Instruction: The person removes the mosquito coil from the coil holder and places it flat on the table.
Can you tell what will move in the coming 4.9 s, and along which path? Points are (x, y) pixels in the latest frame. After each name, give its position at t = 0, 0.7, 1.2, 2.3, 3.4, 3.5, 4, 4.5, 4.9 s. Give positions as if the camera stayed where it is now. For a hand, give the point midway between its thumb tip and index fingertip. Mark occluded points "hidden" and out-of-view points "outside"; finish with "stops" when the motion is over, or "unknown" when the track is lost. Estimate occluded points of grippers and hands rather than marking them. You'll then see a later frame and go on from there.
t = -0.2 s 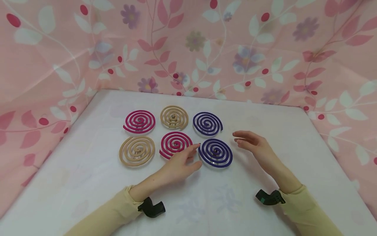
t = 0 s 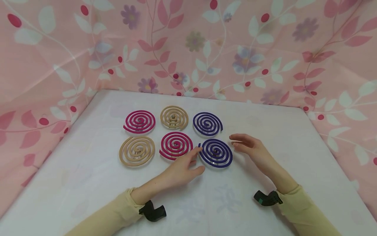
purple mosquito coil: (216, 153) (216, 153) (216, 152) (216, 150) (222, 142) (224, 139) (228, 127) (234, 118) (236, 111)
left hand: (202, 158) (202, 158) (201, 158) (202, 156) (205, 143) (207, 138) (212, 125) (218, 117) (221, 112)
right hand: (231, 140) (229, 145) (228, 146) (229, 146) (237, 139) (240, 136) (243, 126) (248, 115) (251, 108)

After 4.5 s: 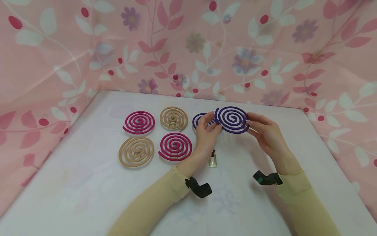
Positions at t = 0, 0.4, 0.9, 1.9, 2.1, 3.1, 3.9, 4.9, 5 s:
purple mosquito coil: (233, 119) (235, 112) (242, 110) (244, 114) (245, 115) (243, 123) (242, 123) stops
left hand: (217, 118) (220, 113) (228, 110) (231, 116) (233, 117) (234, 126) stops
right hand: (247, 117) (250, 109) (256, 109) (258, 113) (259, 114) (256, 121) (256, 122) (251, 124) (251, 125)

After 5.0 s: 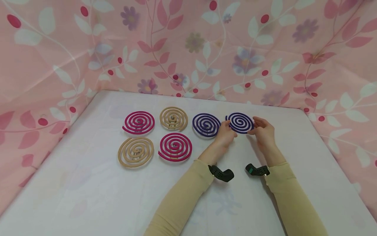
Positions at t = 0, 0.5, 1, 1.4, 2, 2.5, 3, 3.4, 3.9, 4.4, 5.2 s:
left hand: (233, 128) (233, 128) (232, 128) (235, 125) (203, 95) (177, 91) (179, 97) (180, 100) (184, 104) (189, 111) (193, 114)
right hand: (251, 125) (251, 125) (251, 125) (254, 121) (261, 103) (259, 101) (248, 100) (239, 105) (230, 113) (225, 120) (222, 125)

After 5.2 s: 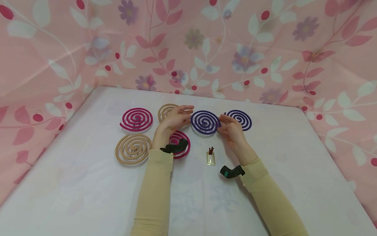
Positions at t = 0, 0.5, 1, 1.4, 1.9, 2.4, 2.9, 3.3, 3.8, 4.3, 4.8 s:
purple mosquito coil: (206, 122) (206, 122) (207, 120) (207, 119) (207, 116) (209, 114) (217, 107) (224, 107) (232, 109) (238, 113) (241, 115)
left hand: (191, 111) (191, 111) (191, 110) (192, 110) (193, 110) (195, 108) (200, 100) (208, 101) (215, 103) (222, 109) (227, 112)
right hand: (220, 123) (220, 122) (221, 120) (220, 119) (219, 117) (222, 114) (232, 106) (239, 104) (246, 106) (253, 109) (255, 111)

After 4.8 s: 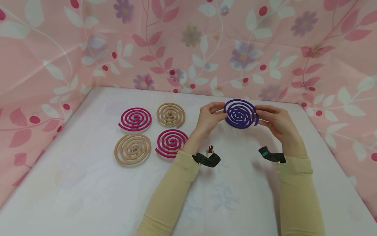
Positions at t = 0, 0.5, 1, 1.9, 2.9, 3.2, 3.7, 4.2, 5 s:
purple mosquito coil: (240, 113) (243, 121) (242, 128) (242, 137) (242, 141) (241, 141) (243, 142) (243, 136) (243, 134)
left hand: (226, 110) (230, 116) (228, 121) (229, 129) (228, 131) (227, 131) (227, 131) (227, 128) (228, 127)
right hand: (255, 108) (259, 118) (255, 125) (255, 133) (257, 134) (258, 134) (259, 134) (258, 131) (257, 130)

